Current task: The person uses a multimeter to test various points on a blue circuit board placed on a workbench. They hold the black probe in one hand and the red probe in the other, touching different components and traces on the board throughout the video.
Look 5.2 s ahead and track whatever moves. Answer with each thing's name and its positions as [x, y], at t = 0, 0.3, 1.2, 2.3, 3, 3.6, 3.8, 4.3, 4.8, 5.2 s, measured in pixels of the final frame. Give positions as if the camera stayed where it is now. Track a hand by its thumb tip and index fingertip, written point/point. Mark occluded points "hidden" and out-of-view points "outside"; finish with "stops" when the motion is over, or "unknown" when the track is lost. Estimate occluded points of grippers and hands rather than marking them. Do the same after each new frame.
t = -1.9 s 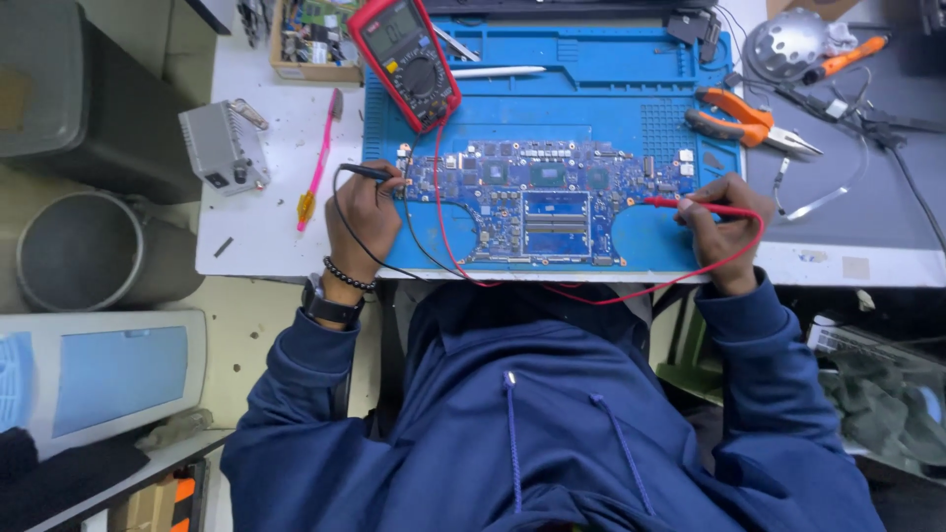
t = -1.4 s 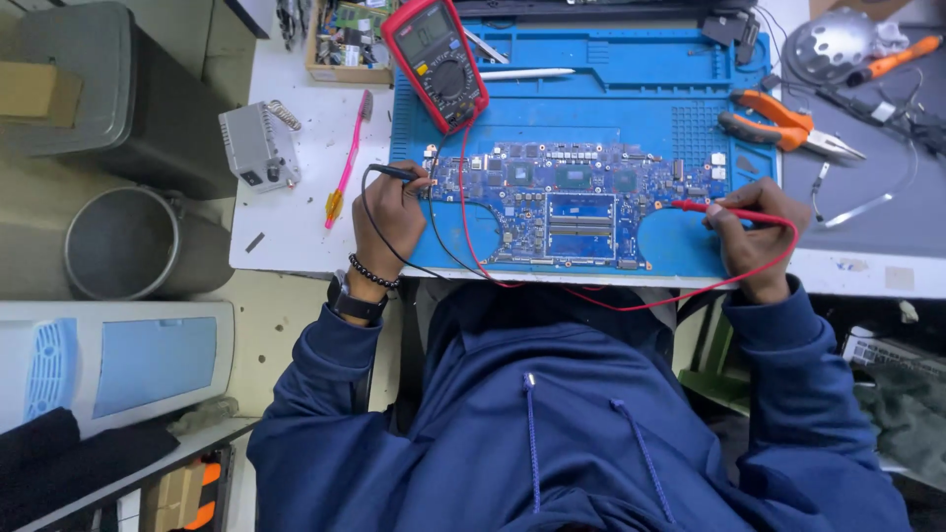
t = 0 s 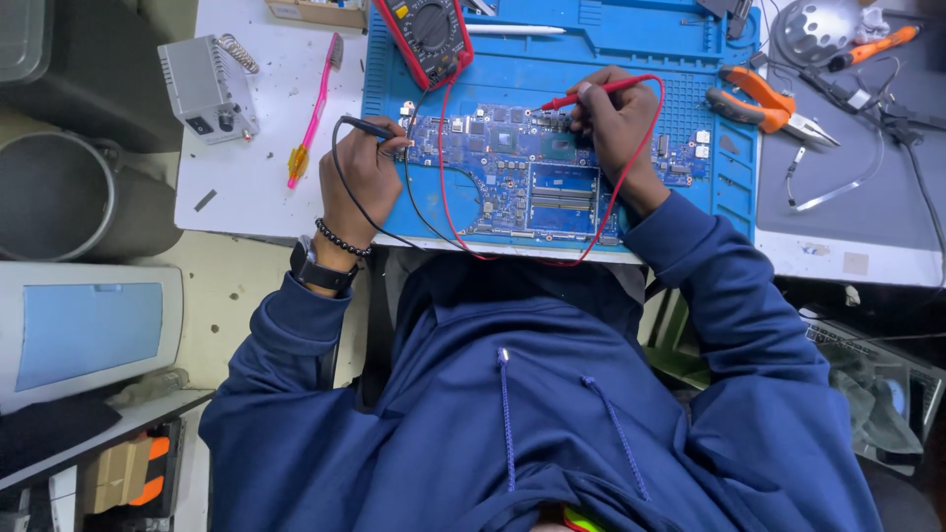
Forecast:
red multimeter probe: [584, 95] [583, 94] [584, 94] [580, 97] [575, 108] stops
right hand: [584, 84]/[574, 96] [584, 84]/[571, 96] [581, 84]/[569, 97] [581, 85]/[570, 97] [573, 98]/[562, 112] stops

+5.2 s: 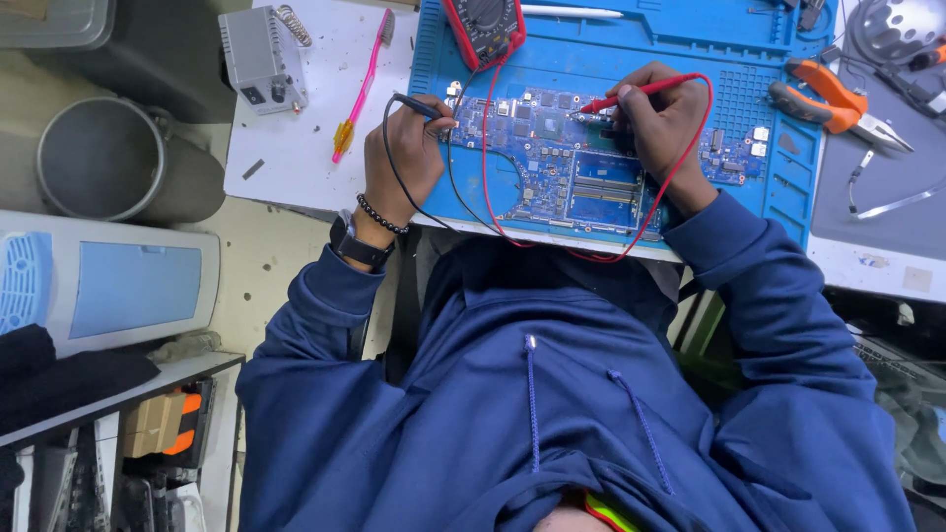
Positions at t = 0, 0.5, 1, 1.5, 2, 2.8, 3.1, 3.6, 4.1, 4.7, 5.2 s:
red multimeter probe: [625, 96] [571, 85] [570, 86] [570, 84] [569, 89] [562, 89] [564, 88] [572, 90] [585, 87] [593, 114] [590, 128]
right hand: [624, 84]/[612, 99] [564, 82]/[551, 87] [565, 78]/[550, 87] [564, 79]/[551, 87] [563, 84]/[550, 93] [556, 81]/[543, 89] [558, 81]/[545, 89] [569, 82]/[557, 95] [586, 80]/[572, 91] [583, 118]/[573, 99] [578, 124]/[568, 122]

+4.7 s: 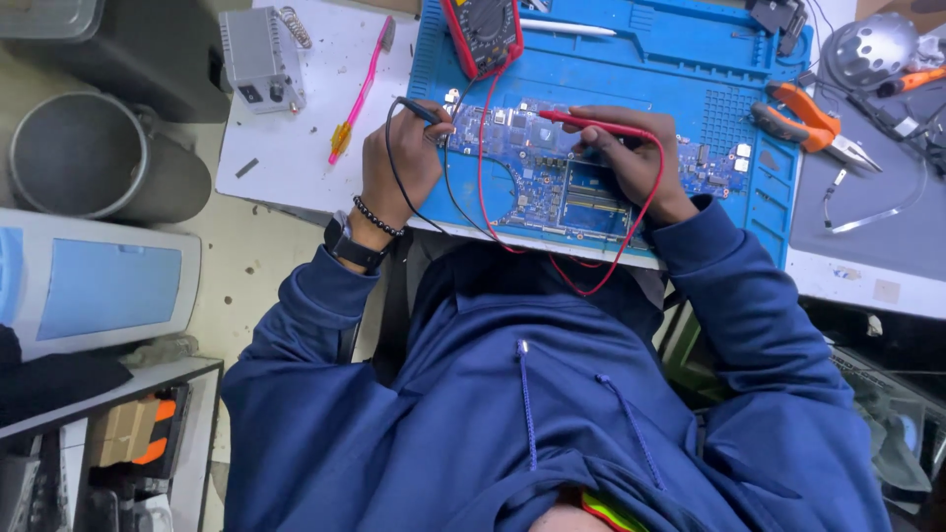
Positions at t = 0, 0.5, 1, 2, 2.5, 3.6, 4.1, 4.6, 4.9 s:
red multimeter probe: [591, 124] [588, 137] [590, 136] [643, 114] [628, 114] [633, 107] [636, 110] [655, 105] [653, 106]
left hand: [435, 118]/[442, 118] [435, 119]/[443, 119] [436, 120]/[443, 118] [436, 118]/[443, 117] [436, 118]/[443, 118] [433, 122]/[446, 119] [443, 120]/[445, 126] [456, 103]/[445, 123] [446, 109]/[444, 124]
right hand: [582, 127]/[572, 109] [576, 133]/[567, 131] [578, 131]/[569, 131] [643, 107]/[627, 116] [625, 104]/[612, 115] [629, 96]/[616, 106] [632, 103]/[619, 109] [647, 98]/[630, 110] [642, 100]/[629, 110]

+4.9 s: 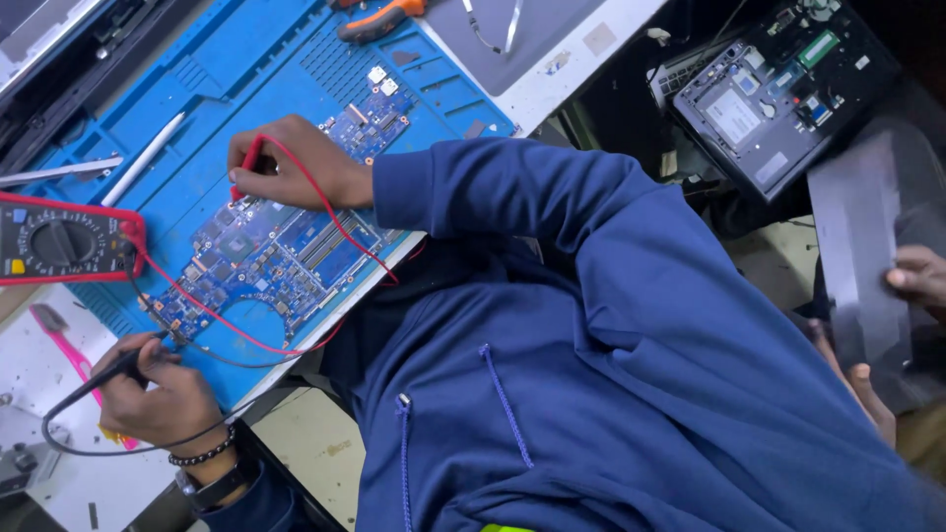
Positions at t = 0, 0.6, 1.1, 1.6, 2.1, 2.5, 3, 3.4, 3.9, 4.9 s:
red multimeter probe: [248, 164] [245, 167] [241, 159] [237, 145] [283, 118] [296, 105] [296, 105] [292, 107] stops
right hand: [231, 175]/[238, 188] [230, 176]/[237, 192] [220, 174]/[231, 185] [225, 153]/[227, 153] [275, 119]/[281, 128] [283, 101]/[290, 115] [285, 101]/[291, 116] [280, 104]/[287, 119] [286, 108]/[288, 119] [279, 113]/[285, 124]

